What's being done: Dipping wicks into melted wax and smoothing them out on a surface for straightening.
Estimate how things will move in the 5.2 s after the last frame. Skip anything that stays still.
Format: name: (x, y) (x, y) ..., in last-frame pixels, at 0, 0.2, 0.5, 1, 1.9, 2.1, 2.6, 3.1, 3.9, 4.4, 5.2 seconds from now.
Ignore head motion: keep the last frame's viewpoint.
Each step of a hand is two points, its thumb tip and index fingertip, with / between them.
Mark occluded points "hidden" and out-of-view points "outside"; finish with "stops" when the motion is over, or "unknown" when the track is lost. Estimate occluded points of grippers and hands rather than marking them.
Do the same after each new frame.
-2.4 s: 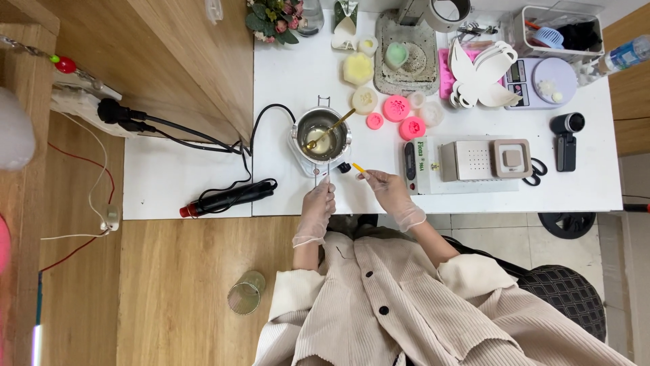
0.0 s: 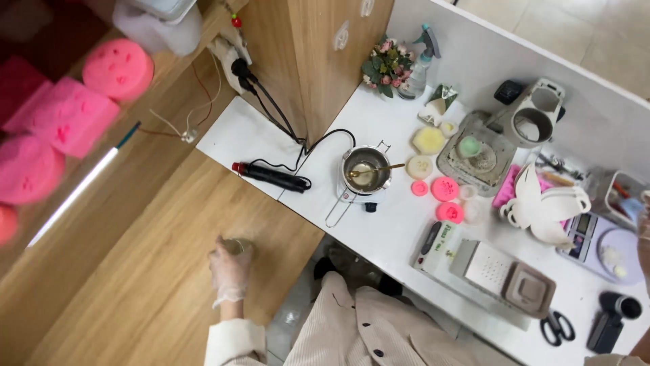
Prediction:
greenish glass jar: (236, 250) (228, 252) (267, 193) (376, 93) (370, 97) stops
long gold spoon: (377, 170) (377, 170) (377, 170) (377, 170) (377, 170) (381, 178) (378, 167) (414, 173) (393, 183) (416, 176) (381, 190)
left hand: (249, 250)/(216, 238) (245, 248)/(217, 239) (269, 177)/(255, 175) (387, 94)/(380, 73) (387, 114)/(369, 113) (357, 164)/(346, 171) (364, 194)/(373, 208) (369, 187)/(366, 205) (374, 184)/(372, 200) stops

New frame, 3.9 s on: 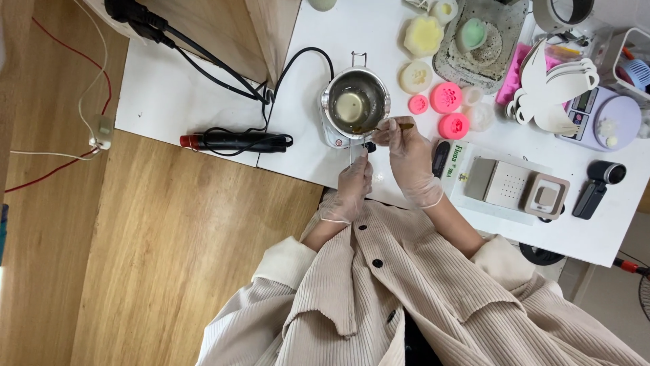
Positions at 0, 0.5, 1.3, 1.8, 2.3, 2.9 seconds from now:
long gold spoon: (380, 129) (406, 116) (366, 140) (385, 122) (393, 109) (368, 100)
left hand: (363, 151)/(365, 172) (361, 149)/(364, 169) (358, 149)/(363, 168) (359, 149)/(363, 168) (359, 149)/(362, 171) (349, 148)/(353, 169)
right hand: (392, 121)/(387, 125) (424, 118)/(418, 117) (381, 147)/(378, 144) (393, 126)/(391, 123) (405, 110)/(401, 109) (379, 95)/(375, 97)

